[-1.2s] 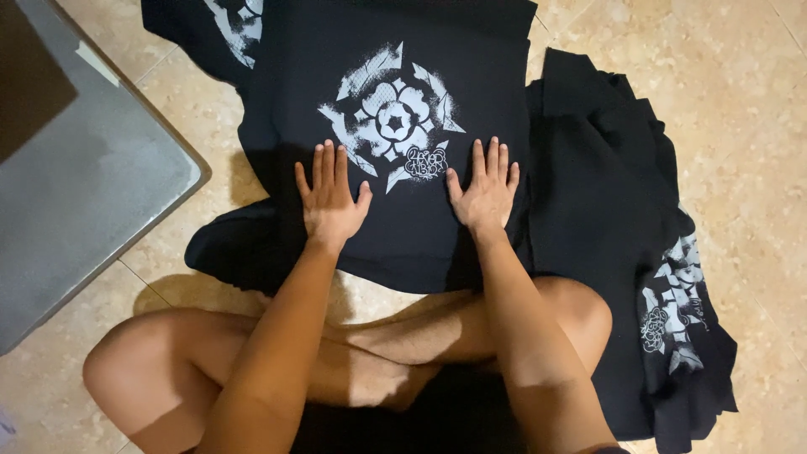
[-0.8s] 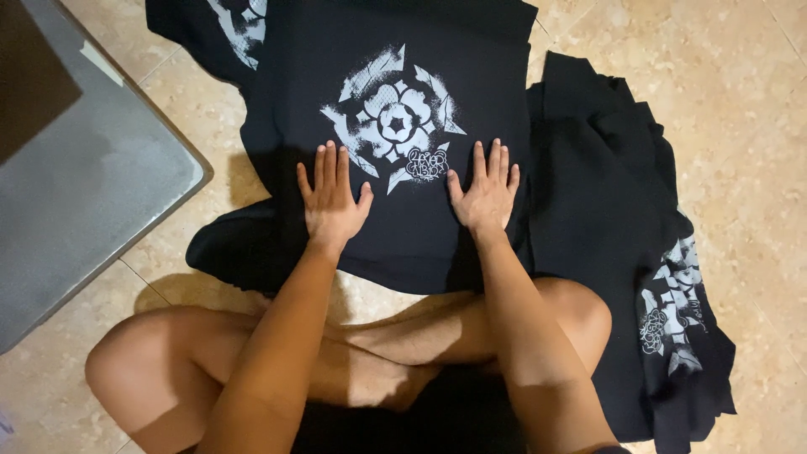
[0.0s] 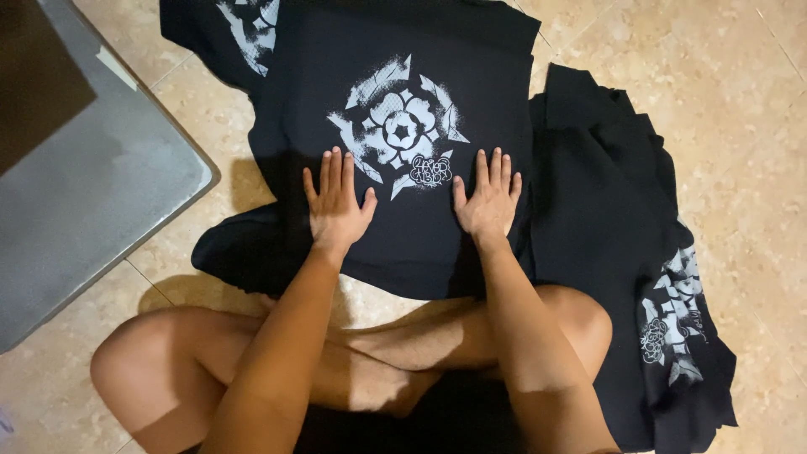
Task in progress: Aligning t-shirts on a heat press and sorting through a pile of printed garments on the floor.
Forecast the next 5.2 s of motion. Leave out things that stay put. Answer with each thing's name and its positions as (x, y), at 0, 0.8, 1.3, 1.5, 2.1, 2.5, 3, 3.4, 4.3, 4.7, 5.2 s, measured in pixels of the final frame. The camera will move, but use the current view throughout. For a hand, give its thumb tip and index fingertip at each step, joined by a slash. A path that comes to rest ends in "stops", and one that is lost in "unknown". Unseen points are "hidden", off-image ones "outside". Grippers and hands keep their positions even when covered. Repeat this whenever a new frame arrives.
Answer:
right hand: (456, 179)/(480, 154) (466, 177)/(480, 152) (466, 177)/(480, 153) (466, 177)/(480, 153) (466, 177)/(480, 153) (466, 176)/(481, 153) (466, 177)/(481, 152) (466, 177)/(480, 153) (336, 118)/(343, 83) (350, 97)/(362, 67) (320, 132)/(328, 98)

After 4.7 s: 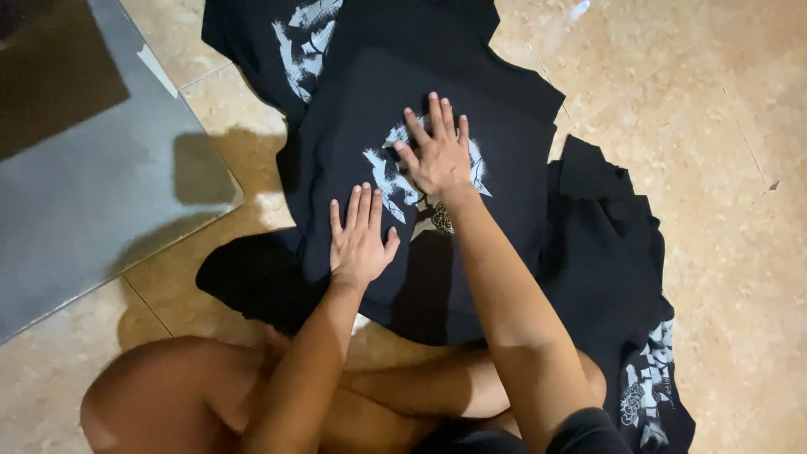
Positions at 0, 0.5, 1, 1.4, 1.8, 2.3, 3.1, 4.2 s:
left hand: (392, 231)/(378, 191) (393, 233)/(378, 192) (402, 246)/(381, 193) stops
right hand: (393, 141)/(406, 112) (358, 169)/(367, 134) (391, 189)/(396, 157) (414, 165)/(425, 135) (382, 188)/(390, 151) (426, 165)/(421, 139) (391, 173)/(401, 129) (391, 158)/(413, 113)

